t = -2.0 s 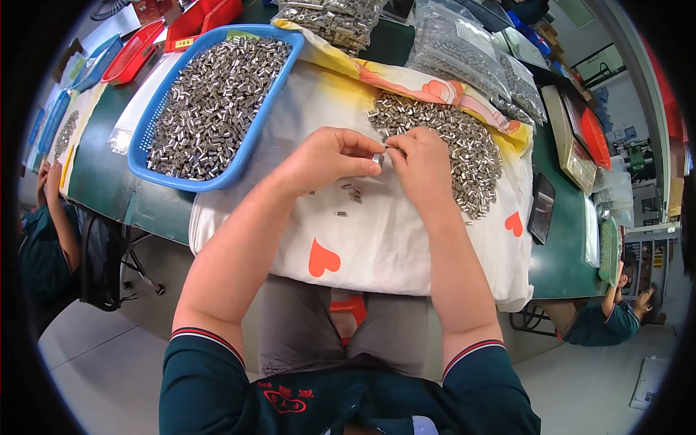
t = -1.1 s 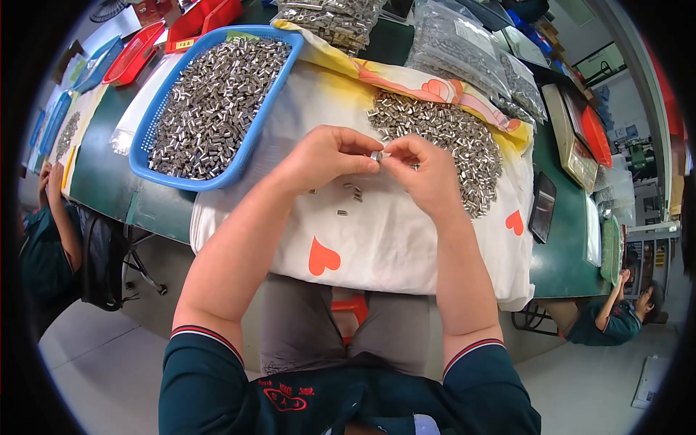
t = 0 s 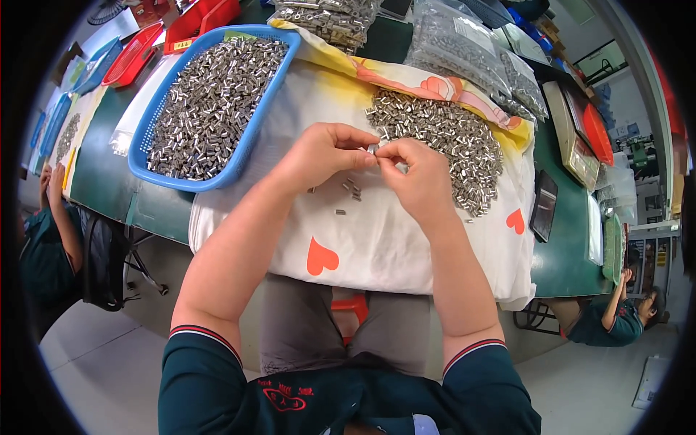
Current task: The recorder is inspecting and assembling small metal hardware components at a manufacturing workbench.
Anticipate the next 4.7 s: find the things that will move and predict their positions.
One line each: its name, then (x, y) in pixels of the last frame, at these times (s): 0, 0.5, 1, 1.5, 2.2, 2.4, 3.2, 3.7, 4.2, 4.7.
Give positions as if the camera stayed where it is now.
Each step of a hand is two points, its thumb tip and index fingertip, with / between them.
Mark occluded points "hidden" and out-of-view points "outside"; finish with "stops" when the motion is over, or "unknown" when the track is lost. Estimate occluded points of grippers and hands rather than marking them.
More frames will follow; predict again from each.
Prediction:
round metal gauge disc: (372, 150) (376, 166) (374, 150) (372, 152) stops
left hand: (369, 160)/(374, 144) (374, 177)/(376, 162) (369, 160)/(375, 145) (369, 161)/(374, 145) (371, 164)/(377, 151) (369, 160)/(376, 146) (369, 168)/(375, 153) (369, 165)/(375, 150) (369, 159)/(375, 145) (373, 166)/(376, 152)
right hand: (382, 159)/(383, 153) (387, 144)/(383, 134) (392, 150)/(390, 146) (384, 162)/(385, 157) (395, 154)/(396, 148) (394, 154)/(393, 148) (401, 151)/(402, 145) (403, 161)/(403, 160) (384, 164)/(385, 158) (410, 150)/(407, 143)

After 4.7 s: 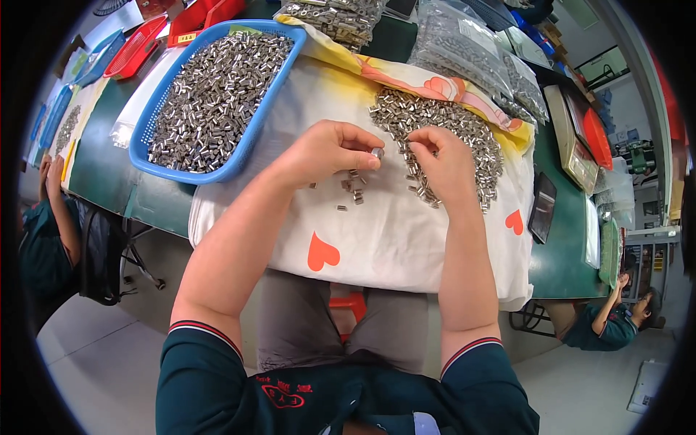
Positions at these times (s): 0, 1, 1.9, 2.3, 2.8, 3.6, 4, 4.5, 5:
round metal gauge disc: (377, 153) (375, 145) (372, 149) (375, 151) (373, 138) (375, 147) (376, 146) (388, 182) (380, 161)
left hand: (374, 163)/(378, 149) (372, 152)/(376, 139) (368, 155)/(371, 143) (370, 157)/(376, 144) (370, 137)/(374, 129) (371, 154)/(377, 143) (371, 153)/(375, 140) (382, 194)/(390, 175) (379, 175)/(384, 159)
right hand: (411, 148)/(409, 141) (386, 156)/(383, 151) (387, 156)/(386, 151) (403, 141)/(405, 141) (391, 147)/(389, 143) (389, 151)/(389, 143) (392, 142)/(395, 138) (396, 142)/(396, 133) (400, 144)/(399, 137)

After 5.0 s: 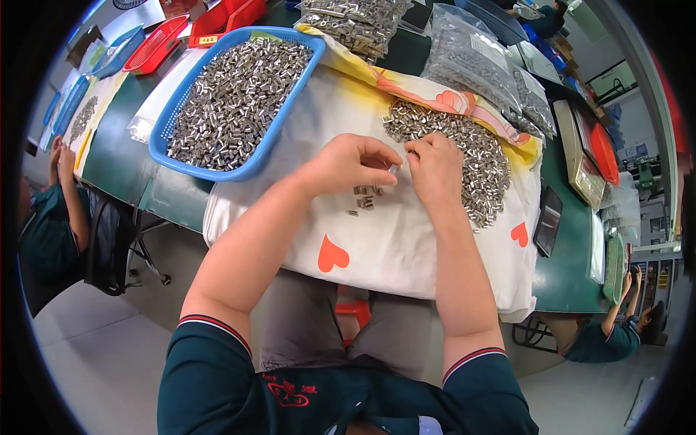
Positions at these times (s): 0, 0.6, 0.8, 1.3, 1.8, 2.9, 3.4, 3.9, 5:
round metal gauge disc: (393, 170) (388, 144) (387, 145) (392, 153) (387, 152) (386, 149) (384, 154) (378, 129) (403, 145)
left hand: (390, 183)/(396, 168) (383, 146)/(387, 132) (385, 149)/(389, 137) (385, 162)/(389, 148) (383, 160)/(385, 150) (382, 156)/(385, 142) (379, 162)/(384, 151) (377, 134)/(378, 126) (399, 158)/(401, 143)
right hand: (411, 155)/(411, 148) (402, 152)/(400, 147) (397, 154)/(397, 147) (402, 163)/(398, 158) (406, 140)/(407, 138) (395, 159)/(396, 154) (394, 160)/(396, 153) (391, 133)/(394, 131) (410, 153)/(409, 148)

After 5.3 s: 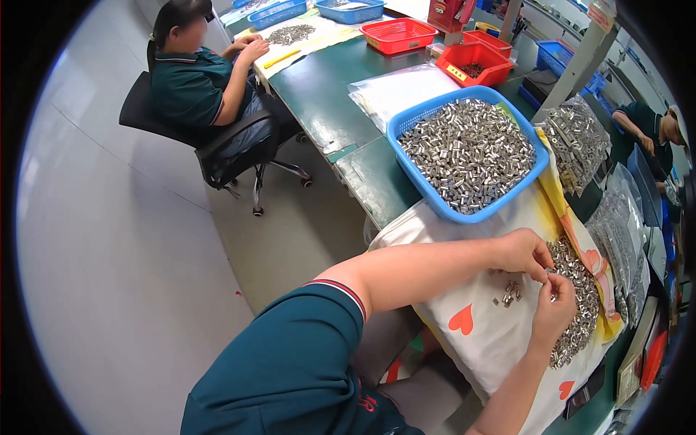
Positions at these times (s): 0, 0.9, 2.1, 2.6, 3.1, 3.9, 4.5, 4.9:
round metal gauge disc: (548, 272) (538, 276) (541, 265) (539, 268) (533, 280) (543, 276) (542, 269) (535, 273)
right hand: (549, 282)/(551, 277) (542, 287)/(543, 283) (545, 277)/(546, 274) (540, 280)/(542, 274) (547, 280)/(550, 273) (556, 268)/(557, 268) (542, 280)/(545, 278) (549, 282)/(552, 277)

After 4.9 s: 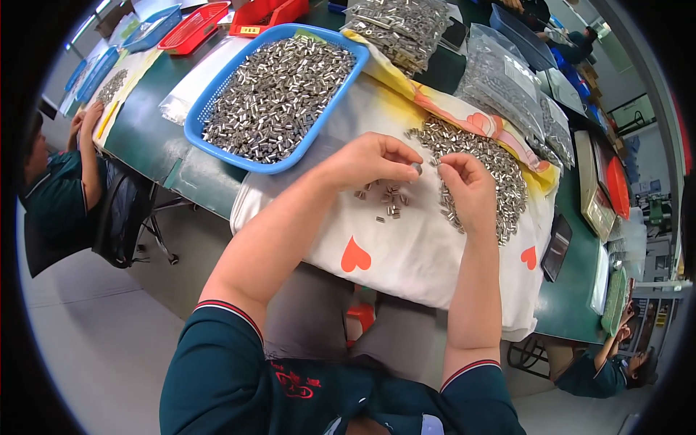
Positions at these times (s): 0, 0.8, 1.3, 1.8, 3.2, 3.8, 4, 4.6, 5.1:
round metal gauge disc: (416, 169) (406, 156) (399, 163) (390, 172) stops
handful of small metal sleeves: (391, 199) hidden hidden (391, 206) hidden hidden hidden (397, 291) (306, 297)
left hand: (412, 175)/(418, 164) (406, 170)/(409, 155) (398, 176)/(403, 166) (342, 290)/(349, 282) (379, 281)/(393, 287) (397, 273)/(416, 279) (394, 273)/(414, 281) (400, 277)/(415, 281) (308, 265)/(313, 288)
right hand: (439, 170)/(440, 163) (383, 218)/(375, 198) (410, 213)/(410, 196) (405, 196)/(409, 182) (390, 238)/(394, 232) (395, 269)/(399, 263) (390, 296)/(393, 287) (410, 289)/(413, 280) (456, 320)/(456, 309)

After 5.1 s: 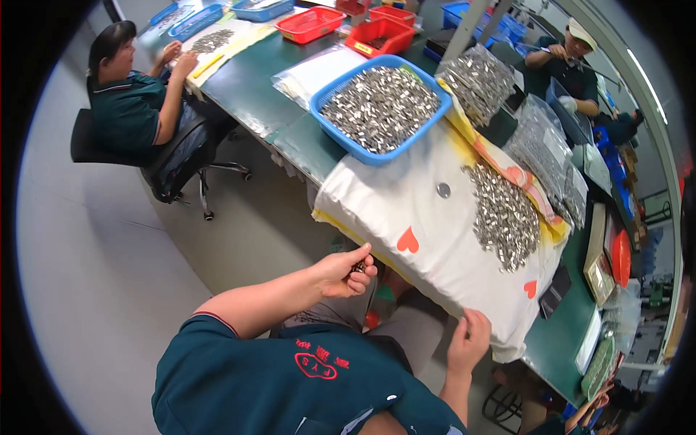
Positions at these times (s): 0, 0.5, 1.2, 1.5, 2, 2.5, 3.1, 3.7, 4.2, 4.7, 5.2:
round metal gauge disc: (443, 190) (443, 190) (443, 190) (443, 190) (443, 190) (443, 190) (443, 190) (446, 194) (448, 197) (440, 193) (429, 186)
left hand: (367, 243)/(367, 260) (418, 105)/(407, 105) (407, 111)/(405, 107) (384, 103)/(387, 99) (405, 117)/(419, 109) (389, 203)/(403, 196) (390, 204)/(402, 196) (446, 203)/(454, 196) (445, 199)/(449, 196) (438, 197)/(443, 191) (430, 197)/(435, 188)
right hand: (465, 321)/(468, 311) (484, 309)/(485, 301) (473, 298)/(475, 289) (473, 299)/(475, 289) (508, 298)/(512, 291) unknown

